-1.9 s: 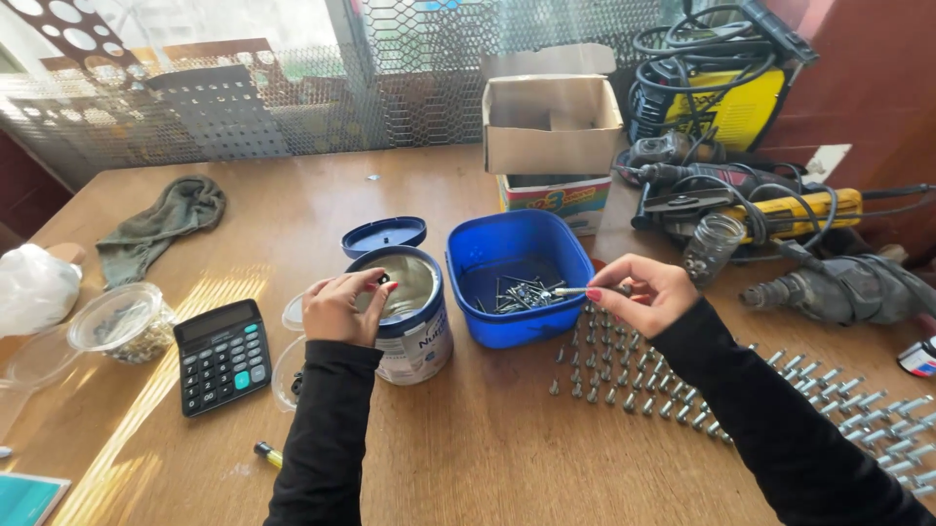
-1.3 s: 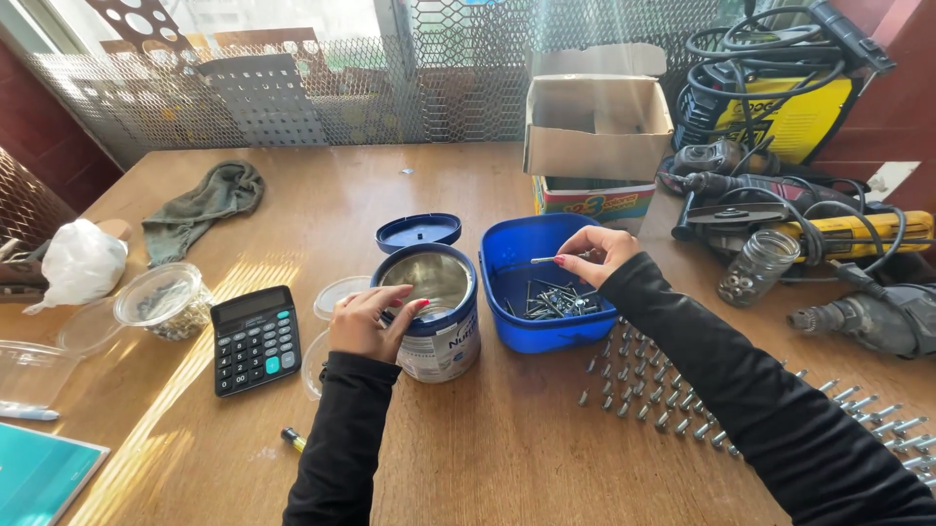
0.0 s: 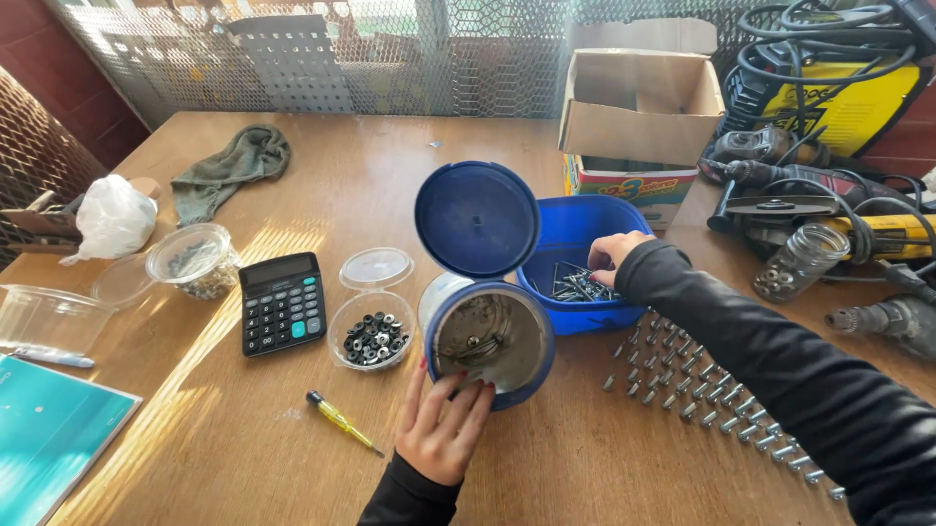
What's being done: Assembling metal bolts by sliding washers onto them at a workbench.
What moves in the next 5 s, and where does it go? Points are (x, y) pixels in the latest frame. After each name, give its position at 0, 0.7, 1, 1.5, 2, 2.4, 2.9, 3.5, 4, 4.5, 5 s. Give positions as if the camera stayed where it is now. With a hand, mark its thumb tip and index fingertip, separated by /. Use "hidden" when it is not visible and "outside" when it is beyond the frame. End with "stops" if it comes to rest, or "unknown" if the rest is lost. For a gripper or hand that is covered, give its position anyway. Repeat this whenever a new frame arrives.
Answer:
white tin can with blue hinged lid: (483, 336) (475, 325) (471, 322) (469, 319) (460, 293) (470, 297) (470, 297) (470, 297) (466, 296) (480, 314) (421, 217)
long silver bolt with washer: hidden hidden hidden hidden (504, 234) (545, 286) (483, 341) (522, 357) (615, 383) (624, 395) (656, 410)
left hand: (477, 402)/(492, 389) (496, 401)/(506, 390) (490, 393)/(506, 385) (488, 379)/(499, 379) (467, 326)/(454, 304) (497, 325)/(481, 284) (466, 360)/(461, 349) (370, 344)/(364, 351) (460, 334)/(462, 282) (462, 365)/(473, 354) (427, 272)/(420, 239)
right hand: (592, 274)/(595, 268) (500, 351)/(494, 345) (496, 344)/(495, 336) (486, 337)/(494, 324) (495, 247)/(481, 242) (538, 294)/(527, 277) (472, 356)/(462, 342) (515, 365)/(503, 349) (601, 393)/(596, 373) (619, 401)/(609, 390) (655, 419)/(643, 403)

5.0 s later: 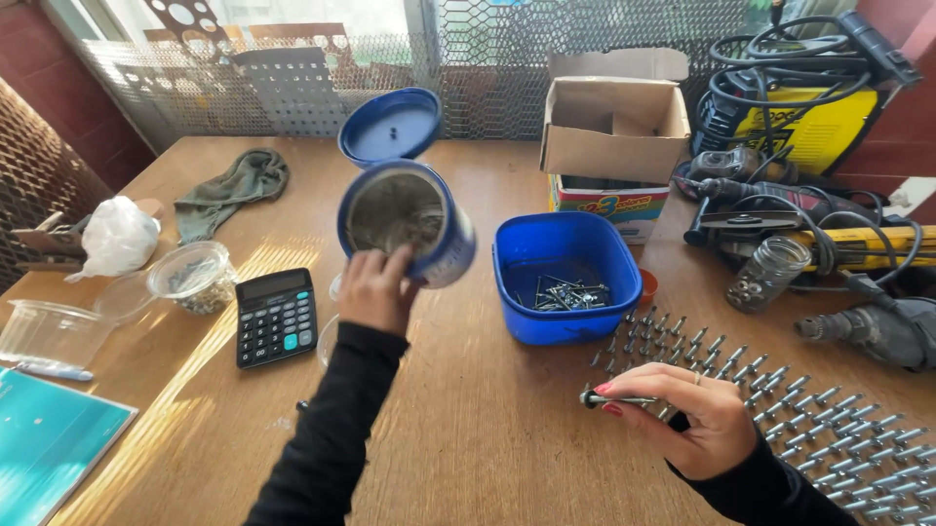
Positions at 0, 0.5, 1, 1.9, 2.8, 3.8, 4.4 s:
white tin can with blue hinged lid: (408, 228) (433, 209) (444, 220) stops
long silver bolt with washer: (617, 399) (689, 373) (695, 373) (658, 392) (627, 397) (574, 390) (599, 385)
left hand: (416, 281)/(408, 249) (438, 233)/(441, 197) (452, 248)/(444, 186) (355, 276)/(320, 294) (513, 342)/(503, 326) (590, 398)/(588, 383) (577, 387)/(573, 376)
right hand: (616, 408)/(605, 393) (682, 384)/(681, 365) (690, 383)/(689, 355) (656, 405)/(651, 378) (625, 397)/(618, 366) (592, 413)/(599, 381) (616, 391)/(619, 369)

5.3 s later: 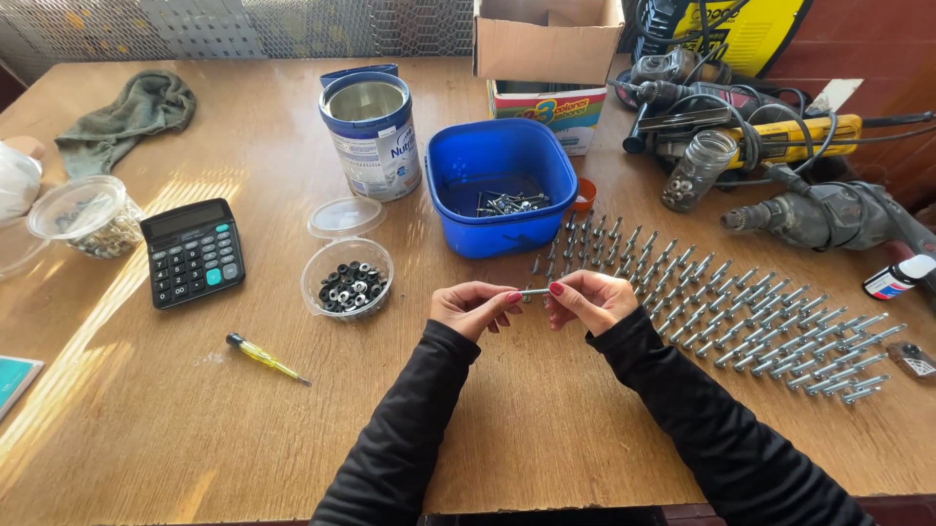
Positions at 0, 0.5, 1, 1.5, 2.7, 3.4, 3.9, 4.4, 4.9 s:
right hand: (553, 285)/(547, 291) (551, 289)/(548, 288) (542, 301)/(546, 276) (540, 308)/(546, 274) (545, 303)/(547, 285) (552, 291)/(544, 293) (547, 294)/(544, 290) stops

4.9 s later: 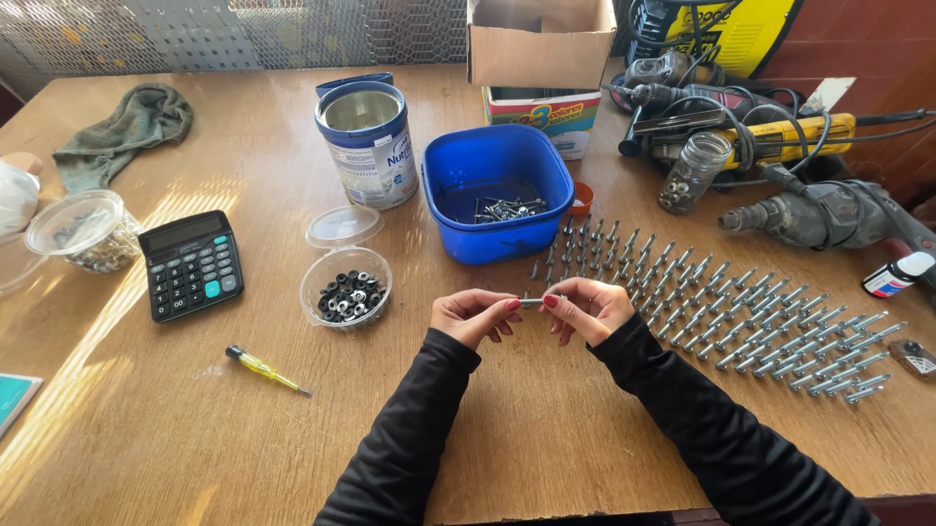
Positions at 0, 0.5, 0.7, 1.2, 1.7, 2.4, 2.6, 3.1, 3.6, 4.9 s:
right hand: (546, 299)/(543, 298) (542, 306)/(545, 297) (547, 297)/(544, 307) (547, 296)/(544, 310) (546, 299)/(544, 298) (547, 298)/(545, 300) (539, 309)/(544, 289) stops

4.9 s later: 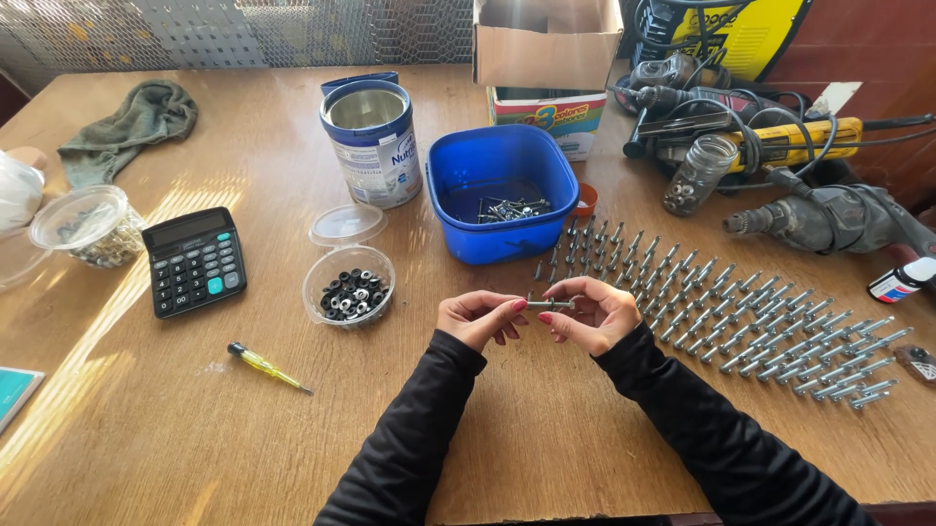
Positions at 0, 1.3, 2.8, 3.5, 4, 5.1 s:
long silver bolt with washer: (546, 304) (547, 307) (517, 315) (516, 311) (516, 313) (523, 316)
left hand: (524, 304)/(521, 300) (524, 306)/(521, 301) (536, 323)/(531, 304) stops
right hand: (540, 315)/(548, 296) (543, 313)/(547, 302) (544, 307)/(543, 331) (549, 301)/(545, 323) (546, 307)/(542, 317) (551, 295)/(552, 334)

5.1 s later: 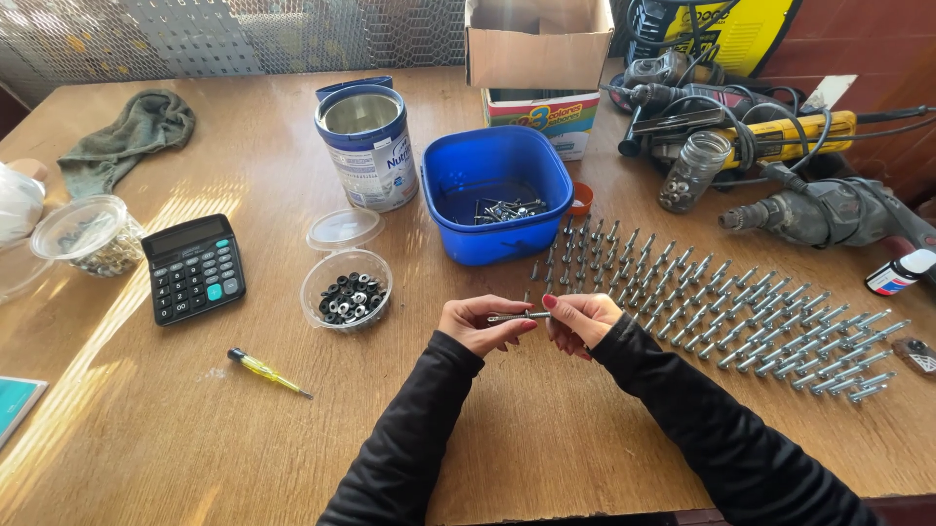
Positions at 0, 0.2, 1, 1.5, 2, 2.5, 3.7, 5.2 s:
right hand: (547, 294)/(548, 333) (544, 307)/(542, 314) (539, 308)/(536, 310) (545, 310)/(544, 303) (541, 306)/(543, 309) (543, 299)/(539, 315) (544, 300)/(539, 310) (548, 294)/(542, 331)

